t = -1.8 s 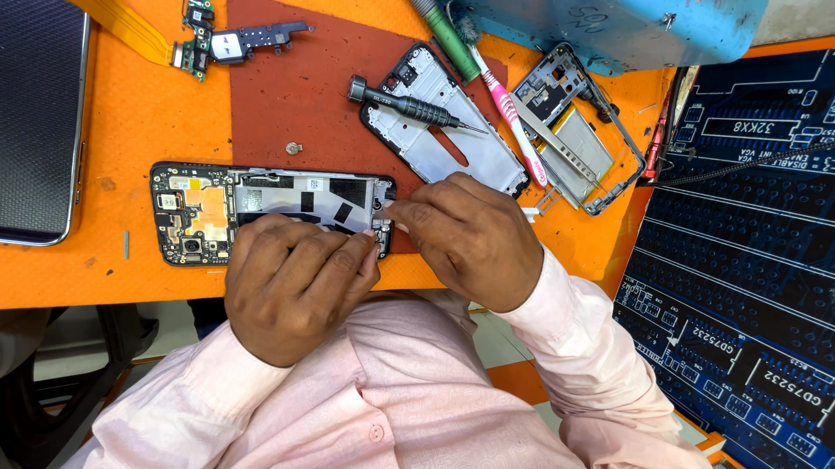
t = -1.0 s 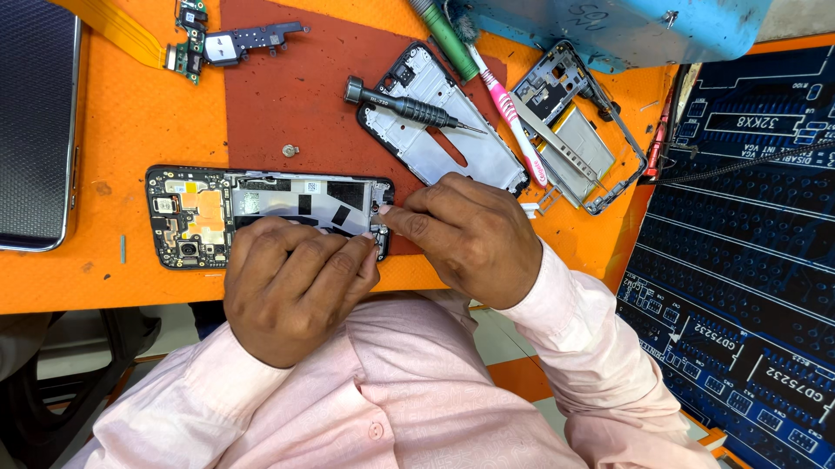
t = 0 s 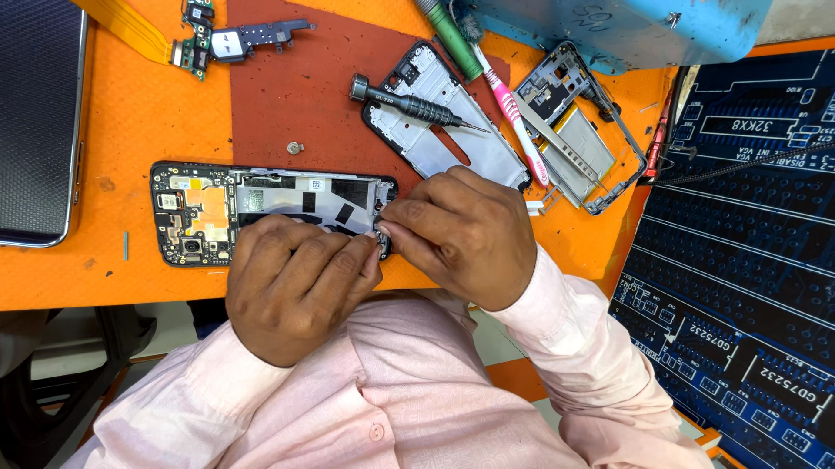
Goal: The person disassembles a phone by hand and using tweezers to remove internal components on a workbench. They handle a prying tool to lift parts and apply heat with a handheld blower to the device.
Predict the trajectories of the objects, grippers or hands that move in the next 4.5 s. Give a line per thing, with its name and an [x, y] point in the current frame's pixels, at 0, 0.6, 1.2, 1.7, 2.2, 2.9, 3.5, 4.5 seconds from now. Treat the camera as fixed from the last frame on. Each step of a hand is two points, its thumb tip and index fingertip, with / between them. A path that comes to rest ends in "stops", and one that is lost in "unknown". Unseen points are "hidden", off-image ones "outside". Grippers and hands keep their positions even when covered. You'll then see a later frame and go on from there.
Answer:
white-handled blade tool: [534, 207] [521, 170] [511, 171] [516, 189] [514, 183] [515, 185] [497, 171] hidden
left hand: [371, 245]/[365, 236] [372, 248]/[363, 238] [366, 251]/[345, 233] [360, 252]/[340, 236] stops
right hand: [387, 231]/[388, 212] [381, 226]/[394, 216] [382, 233]/[395, 222] [390, 226]/[385, 212] [392, 231]/[378, 215] [375, 231]/[383, 215] [378, 227]/[381, 224] [381, 229]/[384, 230]

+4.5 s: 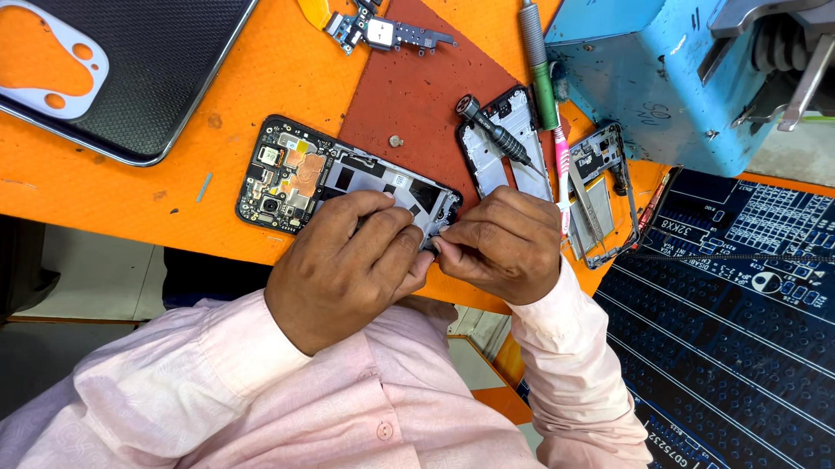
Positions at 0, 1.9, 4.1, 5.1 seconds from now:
right hand: [438, 232]/[451, 233] [441, 232]/[454, 233] [441, 235]/[452, 235] [493, 230]/[482, 208]

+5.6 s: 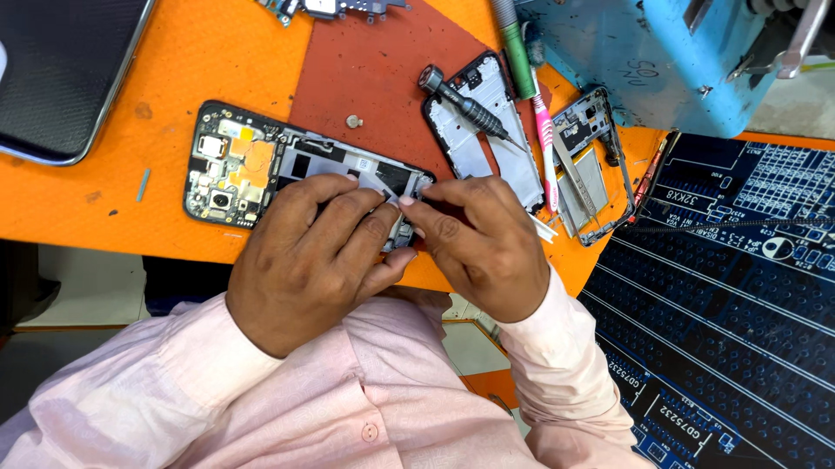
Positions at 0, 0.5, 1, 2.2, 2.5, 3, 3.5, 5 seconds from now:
opened phone with exposed circuit board: [308, 172] [303, 178] [282, 180] [266, 193] [266, 192] [265, 191] [265, 190] [293, 182]
left hand: [398, 248]/[386, 204] [399, 259]/[382, 208] [403, 263]/[379, 218] [396, 268]/[369, 223] [397, 266]/[367, 224] [395, 264]/[368, 223] [395, 261]/[368, 220] [403, 267]/[382, 218]
right hand: [426, 228]/[411, 200] [419, 230]/[416, 213] [417, 232]/[412, 216] [419, 224]/[412, 210] [418, 226]/[412, 210] [419, 226]/[411, 209] [418, 226]/[411, 211] [452, 233]/[440, 218]

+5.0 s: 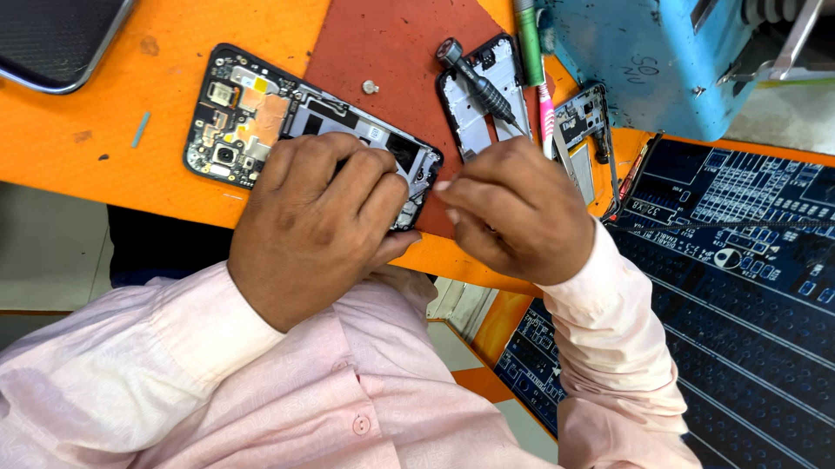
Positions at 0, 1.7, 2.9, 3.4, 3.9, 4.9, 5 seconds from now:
opened phone with exposed circuit board: [311, 130] [264, 146] [378, 148] [381, 146] [385, 145] [406, 156] [462, 163]
small blue squeeze bottle with black nozzle: hidden hidden [537, 205] [537, 202] [534, 216] [598, 210] [620, 183]
right hand: [458, 209]/[451, 189] outside [507, 224]/[541, 177] [507, 223]/[540, 175] [514, 238]/[538, 190] [541, 229]/[594, 175] [554, 199]/[611, 136]

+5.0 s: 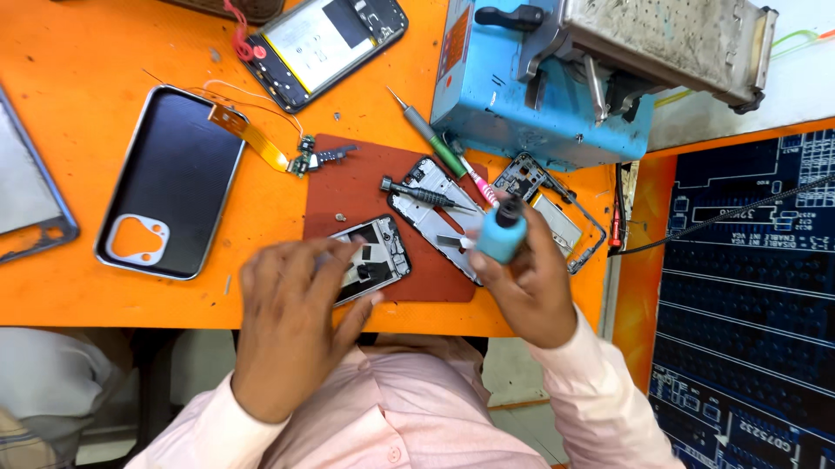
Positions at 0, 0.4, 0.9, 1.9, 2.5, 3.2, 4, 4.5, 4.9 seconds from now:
opened phone with exposed circuit board: [350, 261] [304, 307] [368, 267] [348, 245] stops
white-handled blade tool: [459, 242] [474, 246] [489, 250] [469, 285] [465, 284] [455, 270] [453, 266] [426, 264] [430, 260]
small blue squeeze bottle with black nozzle: [501, 233] [373, 97] [369, 118] stops
left hand: [378, 306]/[364, 246] outside [397, 327]/[380, 255] [409, 287]/[410, 255] [405, 285]/[401, 269] [407, 294]/[406, 282] [410, 287]/[409, 272] [402, 287]/[403, 271] [401, 284]/[399, 264]
right hand: [470, 257]/[494, 203] [352, 119]/[382, 83] [512, 278]/[517, 264] [476, 288]/[471, 275] [466, 289]/[461, 272] [458, 275]/[451, 261] [456, 272]/[449, 256] [449, 279]/[430, 262] [452, 272]/[433, 251]

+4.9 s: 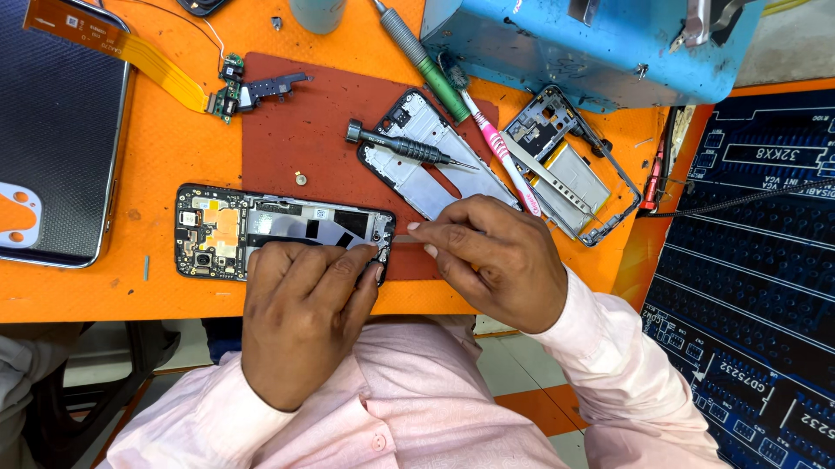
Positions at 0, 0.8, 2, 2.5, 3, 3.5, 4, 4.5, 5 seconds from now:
white-handled blade tool: [411, 238] [474, 310] [442, 326] [450, 318] [464, 293] [468, 283] [468, 287] stops
left hand: [374, 270]/[368, 248] [385, 272]/[384, 255] [370, 269]/[374, 255] [371, 271]/[376, 258] [373, 270]/[375, 259] [369, 271]/[374, 259] [372, 274]/[376, 260] [371, 271]/[373, 261] [369, 272]/[368, 264]
right hand: [440, 252]/[415, 228] [479, 297]/[454, 278] [405, 298]/[416, 277] [410, 295]/[414, 273] [419, 283]/[411, 266] [422, 276]/[412, 264] [420, 279]/[414, 266] [416, 276]/[413, 259] [416, 276]/[417, 261]

